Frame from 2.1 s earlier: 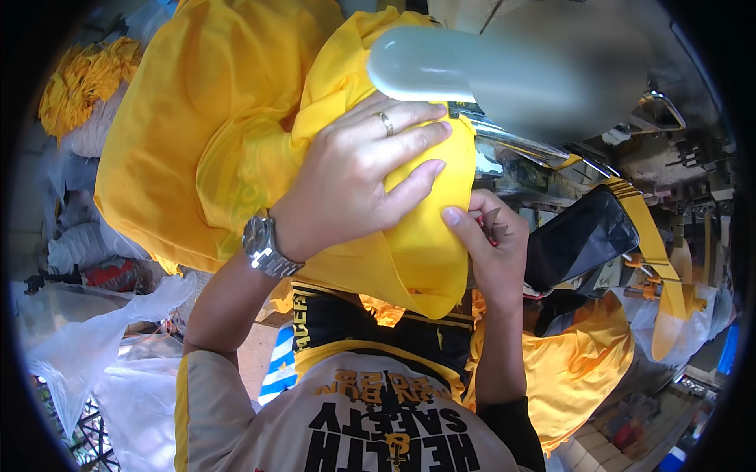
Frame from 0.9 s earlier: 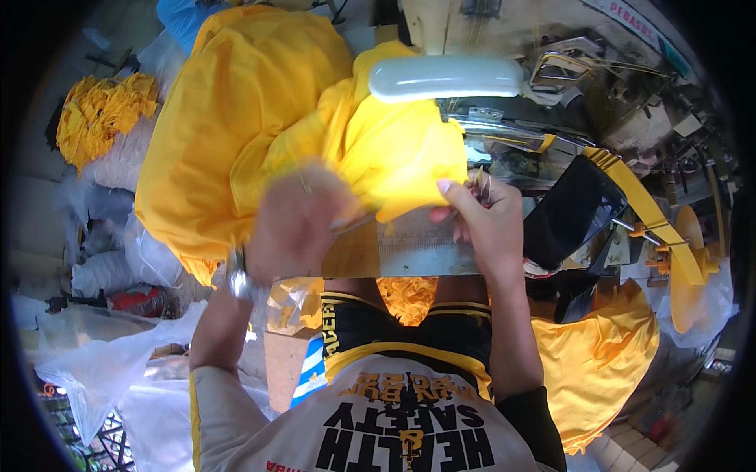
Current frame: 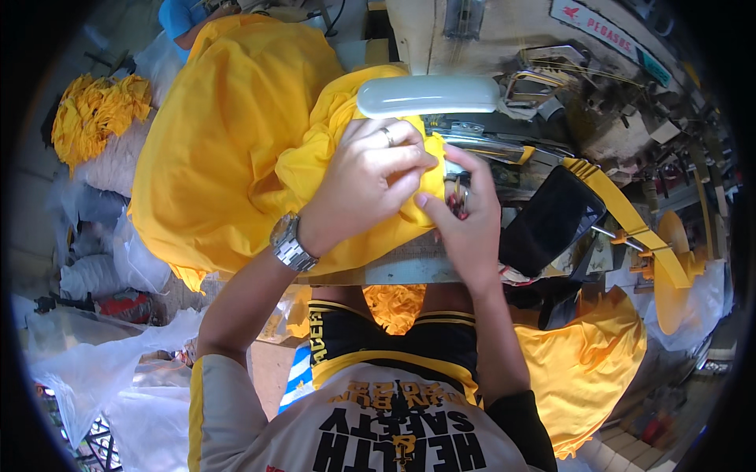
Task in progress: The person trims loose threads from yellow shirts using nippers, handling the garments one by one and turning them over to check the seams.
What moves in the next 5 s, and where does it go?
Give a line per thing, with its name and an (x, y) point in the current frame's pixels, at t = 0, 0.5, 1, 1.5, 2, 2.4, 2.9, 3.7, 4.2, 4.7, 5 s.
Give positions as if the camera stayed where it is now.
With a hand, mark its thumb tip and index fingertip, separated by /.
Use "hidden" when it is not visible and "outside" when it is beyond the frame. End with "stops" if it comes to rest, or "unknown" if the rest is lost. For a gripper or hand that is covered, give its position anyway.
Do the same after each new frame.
yellow shirt: (325, 159) (370, 177) (394, 217) (371, 176) (316, 255) (307, 214) (368, 209) (381, 220) (371, 217) (353, 205) (343, 200)
thread nippers: (457, 202) (458, 223) (462, 231) (473, 197) (486, 196) hidden hidden (470, 250) (476, 246) (468, 233) (465, 232)
left hand: (416, 171)/(427, 157) (348, 260)/(351, 246) (398, 167)/(413, 150) (300, 160)/(311, 140) (184, 255)/(175, 209) (231, 180)/(235, 163) (284, 239)/(315, 191) (316, 266)/(329, 201) (306, 254)/(293, 215) (278, 212)/(253, 172) (270, 200)/(238, 165)
right hand: (425, 199)/(446, 161) (428, 206)/(430, 219) (431, 218)/(436, 228) (445, 188)/(445, 202) (449, 195)/(449, 196) (326, 282)/(310, 274) (417, 323)/(414, 310) (429, 241)/(431, 251) (436, 235)/(439, 249) (436, 220)/(439, 231) (435, 220)/(438, 231)

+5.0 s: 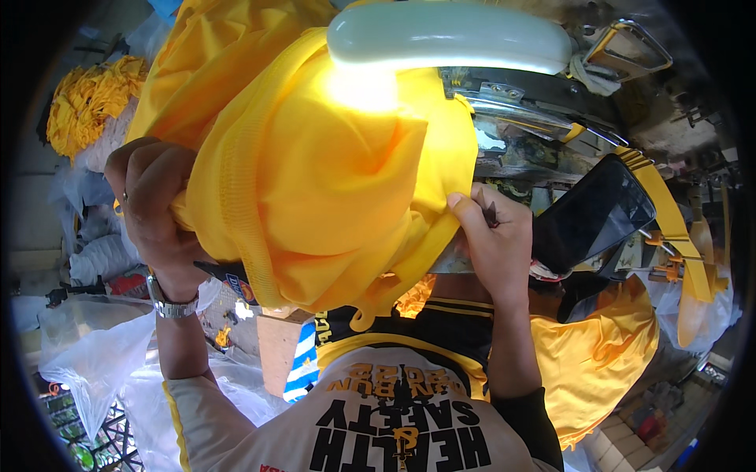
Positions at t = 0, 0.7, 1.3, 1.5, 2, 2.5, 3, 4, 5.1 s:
yellow shirt: (337, 177) (326, 145) (344, 124) (295, 98) (269, 87) (242, 137) (304, 174) (317, 183) (307, 189)
thread nippers: (489, 214) (486, 200) (484, 201) (466, 183) (453, 208) (480, 203) (475, 220) (467, 253) (468, 245)
left hand: (244, 184)/(194, 151) (183, 155)/(153, 130) (200, 140)/(206, 63) (413, 168)/(432, 144) (395, 98)/(397, 66) (360, 121)/(352, 112) (397, 243)/(410, 210) (422, 234)/(422, 231) (425, 229)/(421, 234)
right hand: (454, 197)/(457, 211) (451, 188)/(443, 211) (443, 175)/(438, 178) (427, 157)/(430, 180) (414, 184)/(410, 183) (448, 192)/(466, 161) (460, 196)/(459, 189) (463, 262)/(476, 232) (453, 259)/(468, 230)

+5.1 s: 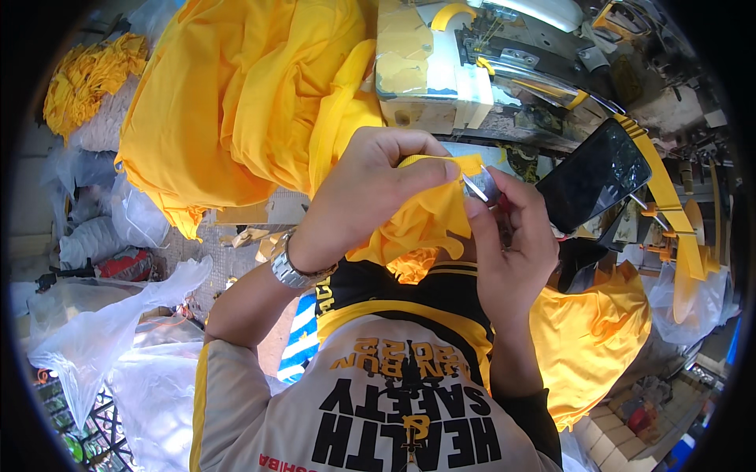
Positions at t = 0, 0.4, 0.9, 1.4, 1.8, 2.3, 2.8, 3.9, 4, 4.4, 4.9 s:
thread nippers: (487, 192) (488, 195) (490, 199) (490, 200) (500, 200) (494, 202) (498, 250) (500, 209) (500, 208) (490, 232) (477, 261)
left hand: (451, 172)/(444, 180) (456, 180)/(447, 182) (457, 179)/(450, 183) (463, 182)/(450, 187) (463, 184)/(452, 188) (463, 182)/(452, 186) (472, 186)/(462, 193) (468, 179)/(456, 190) (469, 181)/(458, 191) (462, 184)/(455, 185) (419, 189)/(451, 173)
right hand: (473, 207)/(487, 178) (481, 201)/(491, 179) (485, 203)/(499, 180) (485, 202)/(498, 180) (490, 206)/(499, 185) (488, 204)/(501, 182) (458, 241)/(476, 221) (488, 207)/(503, 192) (484, 208)/(500, 192) (444, 284)/(458, 262) (464, 221)/(470, 208)

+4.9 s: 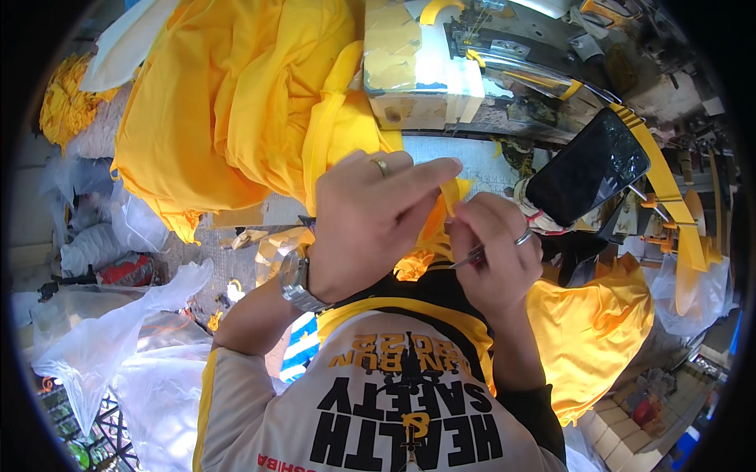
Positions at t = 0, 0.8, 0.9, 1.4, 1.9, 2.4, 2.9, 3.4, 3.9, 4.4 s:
yellow shirt: (337, 130) (336, 137) (336, 138) (335, 139) (334, 141) (335, 140) (329, 140) (336, 140) (337, 147) (339, 149)
thread nippers: (471, 257) (470, 212) (469, 212) (473, 218) (475, 215) (498, 218) (489, 224) (532, 235) (577, 248) (571, 255)
left hand: (410, 186)/(441, 168) (424, 214)/(468, 157) (424, 214)/(470, 159) (426, 214)/(475, 164) (428, 216)/(475, 164) (428, 221)/(473, 182) (452, 205)/(456, 194) (462, 209)/(457, 206) (444, 244)/(444, 189) (433, 241)/(450, 190)
right hand: (458, 217)/(462, 203) (471, 217)/(478, 191) (471, 217)/(478, 191) (473, 219)/(481, 195) (475, 220)/(483, 198) (479, 224)/(495, 194) (465, 234)/(480, 212) (445, 243)/(460, 232) (521, 224)/(525, 219) (515, 233)/(514, 223)

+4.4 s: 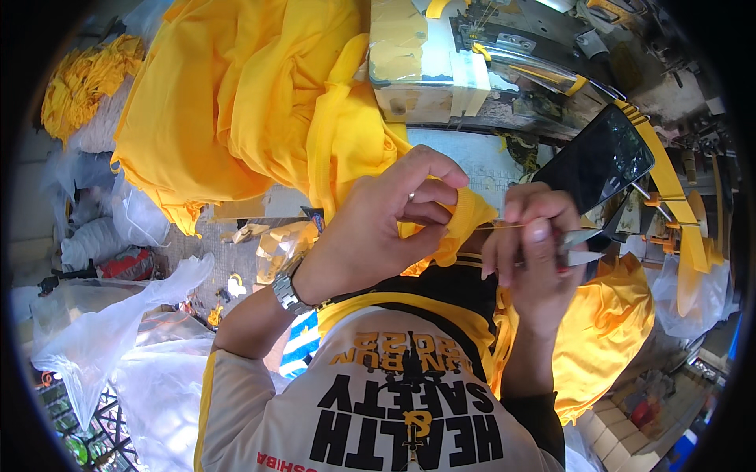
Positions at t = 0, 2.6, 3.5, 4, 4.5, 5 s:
yellow shirt: (345, 139) (337, 239) stops
thread nippers: (576, 249) hidden hidden (622, 209) (603, 228) (623, 290)
loose yellow thread: (502, 225) (514, 148) (649, 155) (612, 192) (575, 207) (582, 235)
left hand: (437, 234)/(456, 182) (516, 216)/(546, 172) unknown

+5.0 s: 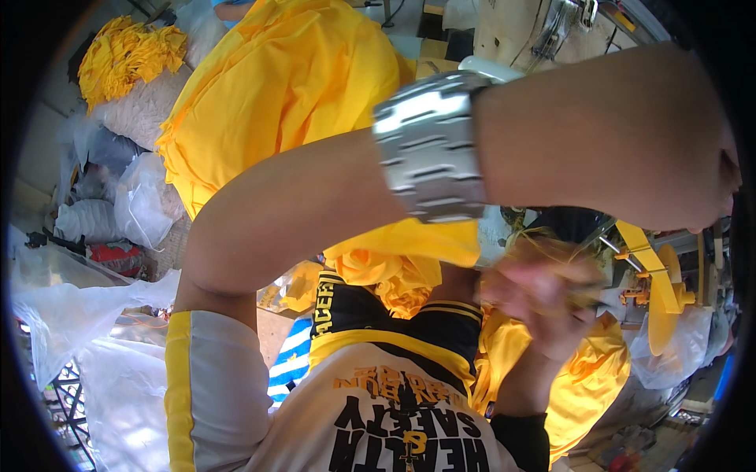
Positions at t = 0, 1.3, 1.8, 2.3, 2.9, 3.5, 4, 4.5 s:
yellow shirt: (396, 242) (367, 170) (378, 179) (377, 185) (387, 213) (400, 191) (376, 191) (374, 190)
thread nippers: (582, 296) (449, 222) hidden hidden (428, 217) hidden hidden hidden
loose yellow thread: (549, 257) (429, 213) hidden hidden (416, 211) (526, 274) (600, 324) (494, 190)
left hand: (698, 202)/(670, 179) (425, 71)/(397, 79) (402, 45)/(379, 52) (339, 68)/(328, 69) (381, 149)/(399, 130) (384, 102)/(406, 90) (339, 98)/(349, 90) (336, 98)/(347, 90)
right hand: (575, 317)/(569, 270) (461, 220)/(451, 200) (629, 280)/(632, 253) (658, 372)/(671, 365) (411, 218)/(419, 211) (604, 316)/(613, 296) (629, 333)/(636, 315) (460, 215)/(466, 191)

